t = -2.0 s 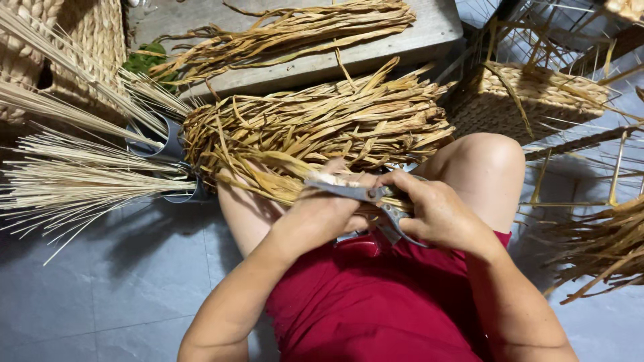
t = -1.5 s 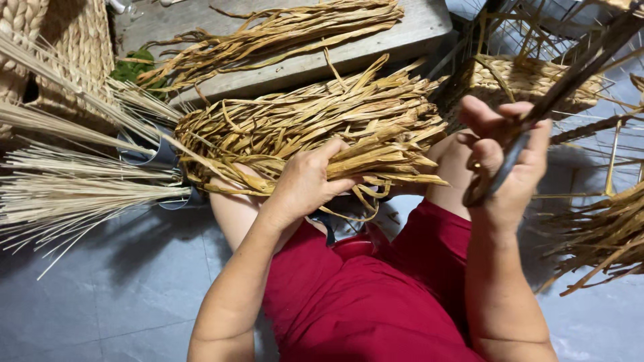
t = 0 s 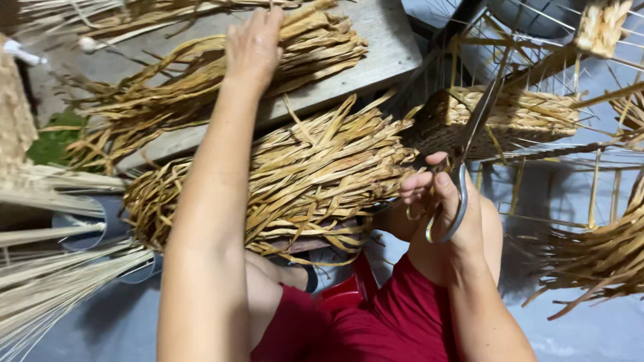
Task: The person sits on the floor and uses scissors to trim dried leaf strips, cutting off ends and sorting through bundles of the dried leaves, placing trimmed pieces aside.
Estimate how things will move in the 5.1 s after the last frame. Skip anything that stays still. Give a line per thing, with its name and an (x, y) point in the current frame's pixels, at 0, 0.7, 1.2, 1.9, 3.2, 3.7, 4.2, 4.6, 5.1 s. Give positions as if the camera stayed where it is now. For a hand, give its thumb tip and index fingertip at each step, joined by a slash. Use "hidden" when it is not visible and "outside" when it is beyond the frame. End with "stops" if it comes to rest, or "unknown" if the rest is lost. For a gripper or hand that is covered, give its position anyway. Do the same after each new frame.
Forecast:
metal scissors: (458, 159) (453, 160) (469, 160) (480, 161) (505, 186) (448, 215) (397, 217) (404, 215) (431, 208)
bundle of trimmed dried leaves: (216, 68) (243, 71) (220, 75) (233, 112) stops
handful of dried leaf strips: hidden hidden hidden hidden (395, 204) (378, 197) (372, 215) (375, 219) (325, 134)
left hand: (280, 50)/(277, 13) (317, 84)/(305, 29) (311, 68)/(297, 57) (311, 175)/(309, 164) (383, 220)/(382, 220) (382, 202)/(385, 199) (388, 211)/(385, 200) (388, 208)/(382, 206) (335, 134)/(326, 137)
right hand: (443, 174)/(433, 161) (445, 182)/(425, 170) (462, 181)/(437, 167) (468, 183)/(447, 164) (444, 204)/(468, 169) (413, 215)/(436, 180) (371, 242)/(389, 200) (379, 239)/(385, 219) (414, 210)/(411, 197)

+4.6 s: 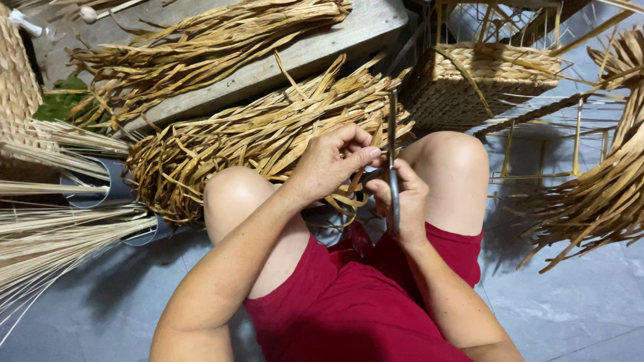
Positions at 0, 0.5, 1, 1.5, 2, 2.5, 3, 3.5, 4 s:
metal scissors: (392, 161) (418, 154) (410, 153) (395, 155) (391, 161) (389, 154) (403, 154) stops
handful of dried leaf strips: (364, 161) (316, 87) (325, 82) (343, 104) (359, 135) (367, 147) (359, 134) (326, 77) (333, 84)
left hand: (375, 149)/(370, 149) (325, 86)/(317, 91) (332, 105)/(329, 97) (356, 112)/(354, 108) (374, 135)/(372, 131) (382, 147)/(375, 148) (375, 133)/(369, 140) (344, 82)/(340, 87) (336, 101)/(337, 96)
right hand: (369, 184)/(375, 167) (402, 156)/(400, 147) (393, 158)/(390, 152) (372, 169)/(381, 148) (365, 172)/(382, 143) (366, 169)/(380, 149) (380, 164)/(385, 158) (393, 156)/(388, 151) (390, 158)/(385, 153)

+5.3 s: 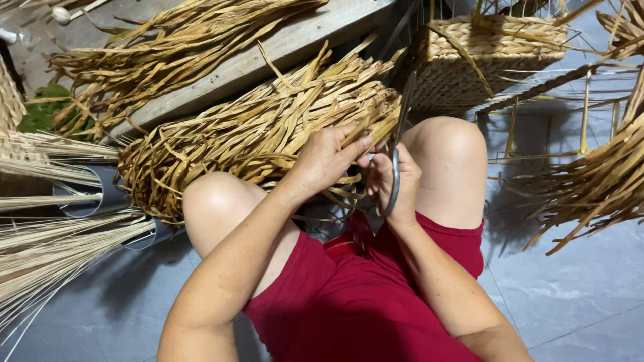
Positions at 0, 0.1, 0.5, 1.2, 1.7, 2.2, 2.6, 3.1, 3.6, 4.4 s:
metal scissors: (396, 144) (401, 144) (395, 142) (392, 142) (379, 145) (386, 150) (395, 145) (391, 142) (393, 142) (388, 146)
handful of dried leaf strips: (357, 136) (346, 127) (270, 46) (323, 64) (329, 112) (351, 127) (285, 59) (299, 72) (284, 66) (332, 123)
left hand: (366, 139)/(369, 140) (359, 126)/(359, 129) (295, 42)/(287, 55) (332, 77)/(322, 66) (351, 119)/(351, 118) (364, 139)/(364, 139) (302, 62)/(302, 74) (285, 87)/(285, 87) (290, 76)/(278, 70) (349, 135)/(343, 116)
right hand: (378, 155)/(372, 149) (382, 150)/(377, 145) (382, 149)/(373, 145) (375, 151)/(370, 143) (357, 161)/(364, 140) (365, 157)/(370, 144) (379, 152)/(373, 145) (378, 147)/(369, 144) (378, 149)/(372, 145) (364, 155)/(370, 142)

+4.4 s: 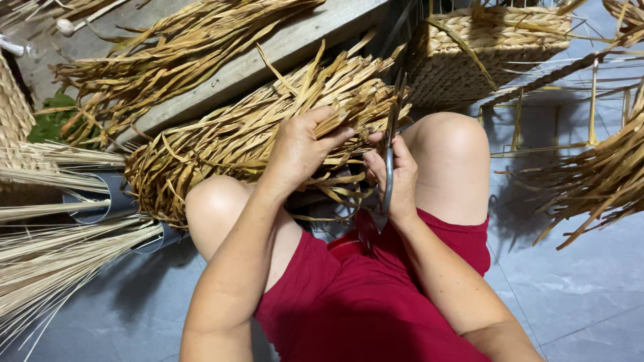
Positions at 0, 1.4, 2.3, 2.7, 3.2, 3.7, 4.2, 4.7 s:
metal scissors: (389, 144) (401, 140) (436, 115) (410, 129) (396, 132) (373, 130) (377, 132) (401, 133)
handful of dried leaf strips: (332, 123) (304, 81) (337, 151) (332, 122) (333, 110) (336, 113) (342, 117) (281, 56)
left hand: (349, 134)/(343, 116) (297, 98)/(294, 91) (344, 172)/(351, 147) (348, 134)/(353, 125) (351, 124)/(349, 111) (355, 127)/(352, 107) (363, 134)/(360, 114) (299, 65)/(292, 66)
right hand: (366, 153)/(372, 140) (387, 146)/(379, 140) (397, 130)/(407, 111) (368, 143)/(382, 126) (366, 146)/(381, 118) (345, 153)/(361, 121) (355, 148)/(361, 136) (383, 135)/(379, 125)

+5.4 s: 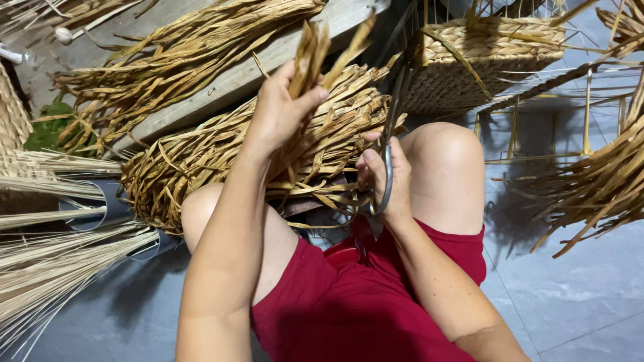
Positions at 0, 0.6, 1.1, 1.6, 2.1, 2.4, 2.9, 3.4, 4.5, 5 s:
metal scissors: (387, 141) (387, 148) (394, 142) (389, 143) (374, 149) (374, 150) (378, 146) (381, 146) (349, 180) (340, 176)
handful of dried leaf strips: (305, 75) (300, 120) (281, 87) (291, 87) (320, 119) (323, 125) (336, 130) (343, 133) (242, 94) (245, 92)
left hand: (323, 94)/(316, 86) (319, 136)/(317, 129) (295, 102)/(284, 104) (298, 101)/(290, 97) (335, 133)/(327, 128) (339, 141)/(330, 130) (345, 146)/(341, 132) (353, 150)/(348, 138) (268, 85)/(249, 76) (271, 86)/(258, 75)
right hand: (368, 151)/(367, 138) (362, 163)/(367, 144) (376, 150)/(373, 140) (371, 151)/(370, 141) (352, 159)/(357, 139) (352, 156)/(357, 138) (356, 154)/(361, 142) (363, 157)/(362, 147) (330, 194)/(336, 180) (324, 184)/(331, 165)

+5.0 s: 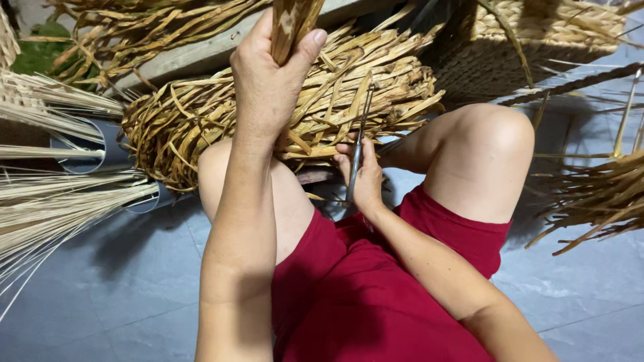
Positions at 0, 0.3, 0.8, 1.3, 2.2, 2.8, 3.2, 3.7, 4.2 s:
metal scissors: (358, 149) (367, 162) (350, 165) (389, 136) (389, 124) (401, 129) (381, 129) (389, 123) (381, 122)
handful of dried leaf strips: (289, 35) (301, 42) (355, 92) (334, 68) (364, 86) (277, 33) (334, 48) (330, 48) (346, 71)
left hand: (321, 32)/(305, 17) (319, 52)/(307, 33) (363, 121)/(367, 97) (351, 89)/(353, 73) (377, 113)/(379, 84) (305, 54)/(295, 45) (330, 74)/(322, 59) (345, 71)/(340, 53) (363, 98)/(362, 81)
right hand: (341, 156)/(351, 137) (347, 163)/(360, 144) (334, 163)/(344, 144) (360, 143)/(380, 114) (370, 132)/(371, 120) (386, 129)/(380, 121) (366, 135)/(361, 131) (371, 130)/(370, 120) (359, 129)/(364, 114)

